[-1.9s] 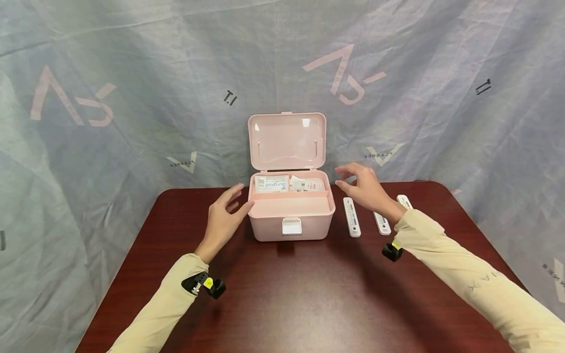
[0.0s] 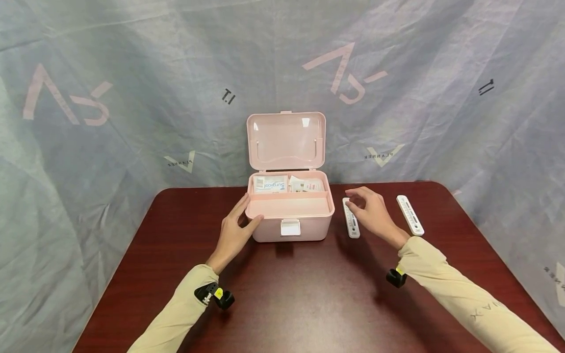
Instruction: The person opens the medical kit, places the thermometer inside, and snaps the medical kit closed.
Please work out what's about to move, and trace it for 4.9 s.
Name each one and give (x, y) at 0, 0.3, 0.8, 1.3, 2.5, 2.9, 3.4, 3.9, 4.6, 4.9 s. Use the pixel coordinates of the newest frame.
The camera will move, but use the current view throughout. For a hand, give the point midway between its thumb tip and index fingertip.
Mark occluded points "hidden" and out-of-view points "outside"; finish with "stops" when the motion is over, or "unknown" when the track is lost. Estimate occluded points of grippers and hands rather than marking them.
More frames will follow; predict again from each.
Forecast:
right hand: (348, 197) (349, 201) (351, 203) (354, 209) (354, 220) (354, 226) (354, 228) (354, 228) (358, 231) (360, 230)

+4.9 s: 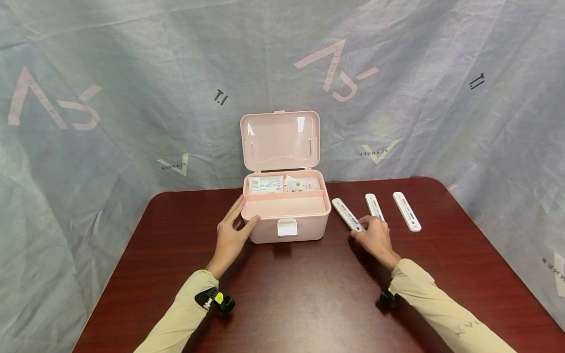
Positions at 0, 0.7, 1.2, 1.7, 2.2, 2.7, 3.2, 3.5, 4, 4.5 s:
thermometer in white case: (349, 217) (351, 213) (350, 210) (352, 208) (353, 205) (357, 201) (355, 199) (352, 198) (351, 196) (346, 197)
right hand: (358, 228) (361, 224) (362, 220) (365, 218) (367, 216) (370, 212) (370, 210) (368, 210) (368, 206) (364, 206)

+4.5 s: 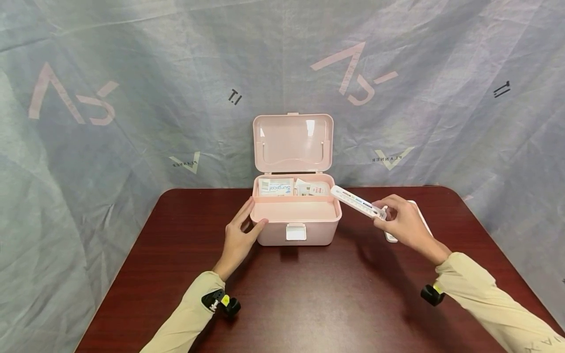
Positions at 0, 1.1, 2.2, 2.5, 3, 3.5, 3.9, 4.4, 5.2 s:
thermometer in white case: (358, 203) (348, 202) (338, 200) (336, 200) (333, 201) (330, 201) (327, 201) (323, 201) (318, 202)
right hand: (376, 214) (367, 210) (357, 207) (354, 207) (351, 208) (348, 207) (345, 208) (339, 206) (335, 204)

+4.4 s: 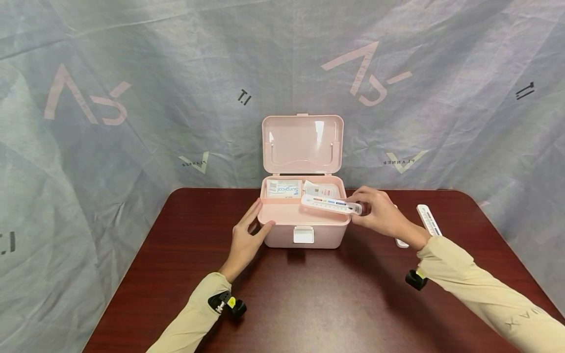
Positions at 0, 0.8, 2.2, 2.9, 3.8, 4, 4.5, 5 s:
thermometer in white case: (331, 204) (326, 205) (319, 206) (314, 207) (309, 207) stops
right hand: (348, 210) (344, 208) (337, 208) (331, 207) (326, 207) stops

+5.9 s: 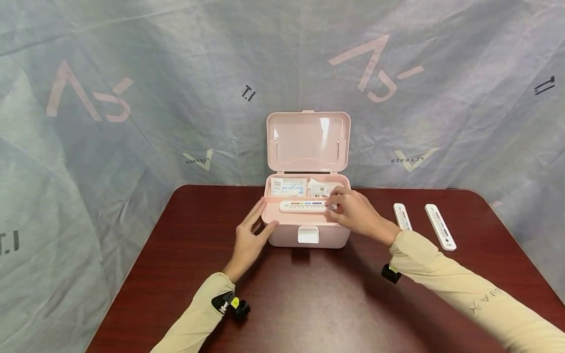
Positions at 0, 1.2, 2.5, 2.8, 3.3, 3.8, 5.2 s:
right hand: (327, 210) (328, 215) (327, 208) (332, 204) (338, 204) (345, 204) (364, 206)

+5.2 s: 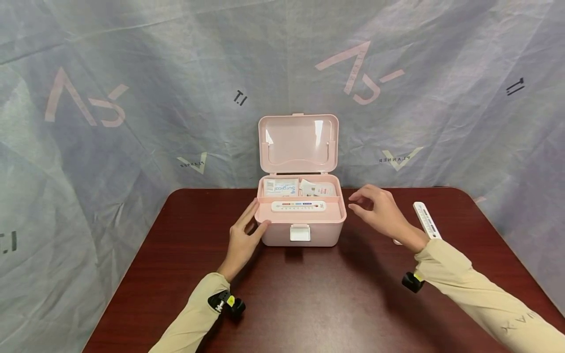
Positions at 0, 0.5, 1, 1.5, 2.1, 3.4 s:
right hand: (352, 203) (356, 205) (361, 206) (369, 209) (373, 211) (381, 216)

